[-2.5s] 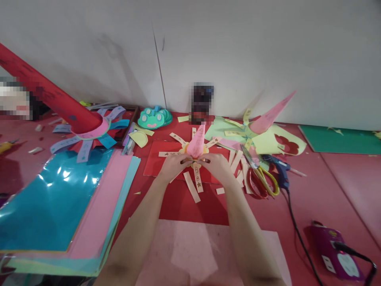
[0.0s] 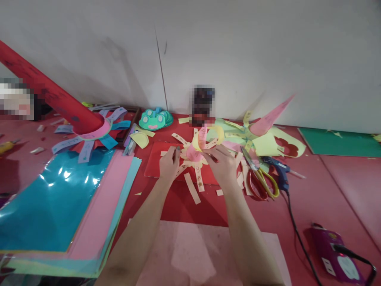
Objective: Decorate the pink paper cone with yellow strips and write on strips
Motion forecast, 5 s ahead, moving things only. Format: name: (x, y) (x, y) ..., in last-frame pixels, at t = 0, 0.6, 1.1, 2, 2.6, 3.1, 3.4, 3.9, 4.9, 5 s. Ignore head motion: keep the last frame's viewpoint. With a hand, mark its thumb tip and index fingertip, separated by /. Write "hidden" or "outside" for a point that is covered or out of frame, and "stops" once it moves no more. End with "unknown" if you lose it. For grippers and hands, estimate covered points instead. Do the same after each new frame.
yellow paper band: (207, 138) (206, 138) (194, 159) (196, 157) (196, 157) (195, 147) (206, 140) (223, 134) (206, 155) (203, 151)
left hand: (178, 150)/(180, 154) (183, 152)/(184, 151) (177, 148)/(179, 147) (192, 159)/(192, 160) (193, 160)/(192, 162) (186, 152)/(183, 145) (193, 157)/(186, 141) (192, 162)/(193, 150) (203, 174)/(201, 168) (201, 172)/(200, 170)
right hand: (205, 153)/(201, 155) (208, 152)/(203, 154) (197, 161)/(197, 163) (199, 161)/(197, 162) (200, 162)/(200, 163) (205, 152)/(200, 154) (211, 151)/(205, 152) (217, 157)/(210, 155) (209, 176)/(207, 176) (210, 171)/(208, 171)

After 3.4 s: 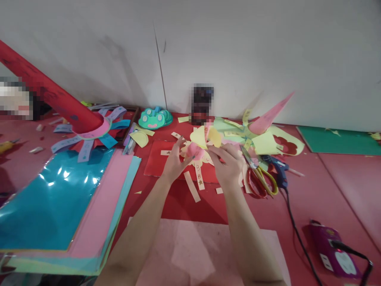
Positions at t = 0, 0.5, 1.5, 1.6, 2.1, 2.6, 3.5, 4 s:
yellow paper band: (205, 138) (222, 131) (205, 153) (203, 149) (198, 156) (204, 163) (203, 166) (201, 167)
left hand: (193, 156)/(186, 139) (192, 161)/(193, 149) (202, 172)/(201, 166) (201, 171)/(199, 168) (192, 168)/(199, 169) (203, 175)/(203, 172) (205, 176)/(203, 177) (204, 176)/(203, 175)
right hand: (211, 149)/(204, 150) (217, 155)/(210, 153) (209, 173)/(207, 174) (210, 168)/(207, 169) (208, 172)/(207, 173) (210, 175)/(209, 175) stops

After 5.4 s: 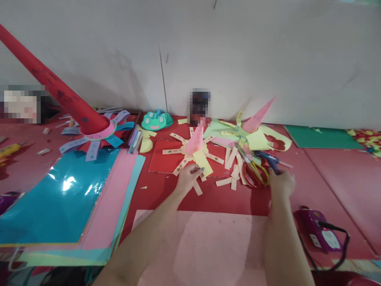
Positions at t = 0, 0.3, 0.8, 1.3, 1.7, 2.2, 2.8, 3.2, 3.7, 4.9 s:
blue hot glue gun: hidden (274, 158) (278, 152) (261, 158) (263, 159) (260, 157) (246, 160) (240, 163) (232, 173) (232, 173)
yellow paper sheet with cut-outs: (268, 140) (268, 140) (260, 129) (265, 142) (265, 140) (267, 145) (266, 146) (266, 146) (266, 146) (280, 152)

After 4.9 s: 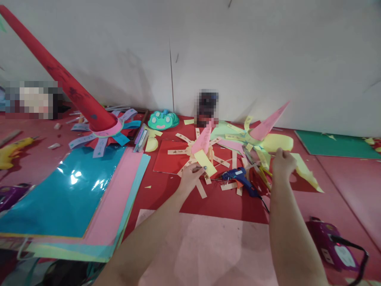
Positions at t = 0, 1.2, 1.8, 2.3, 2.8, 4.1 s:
yellow paper sheet with cut-outs: (291, 157) (302, 166) (300, 163) stops
right hand: (279, 150)/(270, 153) (284, 149)/(281, 148) (248, 147)/(249, 150) (254, 140)/(256, 142) (241, 146)/(241, 150) (240, 179)/(242, 177)

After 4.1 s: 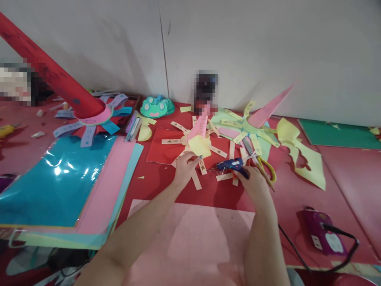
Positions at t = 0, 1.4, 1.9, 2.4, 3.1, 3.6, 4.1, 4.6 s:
yellow paper band: (200, 147) (204, 158) (200, 155) (196, 153) (196, 152) (196, 152) (196, 152) (199, 155)
blue hot glue gun: (233, 166) (226, 166) (220, 158) (230, 157) (227, 157) (227, 156) (228, 157) (230, 156)
left hand: (201, 156)/(200, 159) (212, 169)/(210, 168) (205, 162)/(203, 160) (196, 152)/(196, 152) (193, 152)/(195, 156) stops
right hand: (236, 170)/(239, 167) (226, 176)/(225, 160) (221, 168)/(220, 158) (227, 166)/(232, 157) (221, 165)/(231, 162) (222, 166)/(231, 164) (223, 166)/(231, 163) (225, 165)/(235, 162)

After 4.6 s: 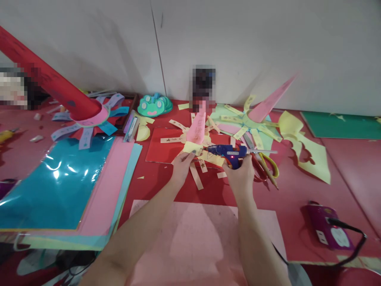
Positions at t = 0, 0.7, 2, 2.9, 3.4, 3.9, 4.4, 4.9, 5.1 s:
yellow paper band: (199, 153) (199, 152) (208, 156) (209, 157) (207, 157) (205, 154) (207, 156) (200, 156) (200, 157)
blue hot glue gun: (230, 153) (232, 153) (261, 149) stops
right hand: (226, 162)/(235, 159) (225, 160)/(235, 157) (269, 152)/(271, 156) (230, 161)/(232, 160) (229, 163)/(227, 158) (227, 163)/(220, 158) (222, 152)/(226, 155) (211, 155)/(214, 156) (208, 156)/(212, 159)

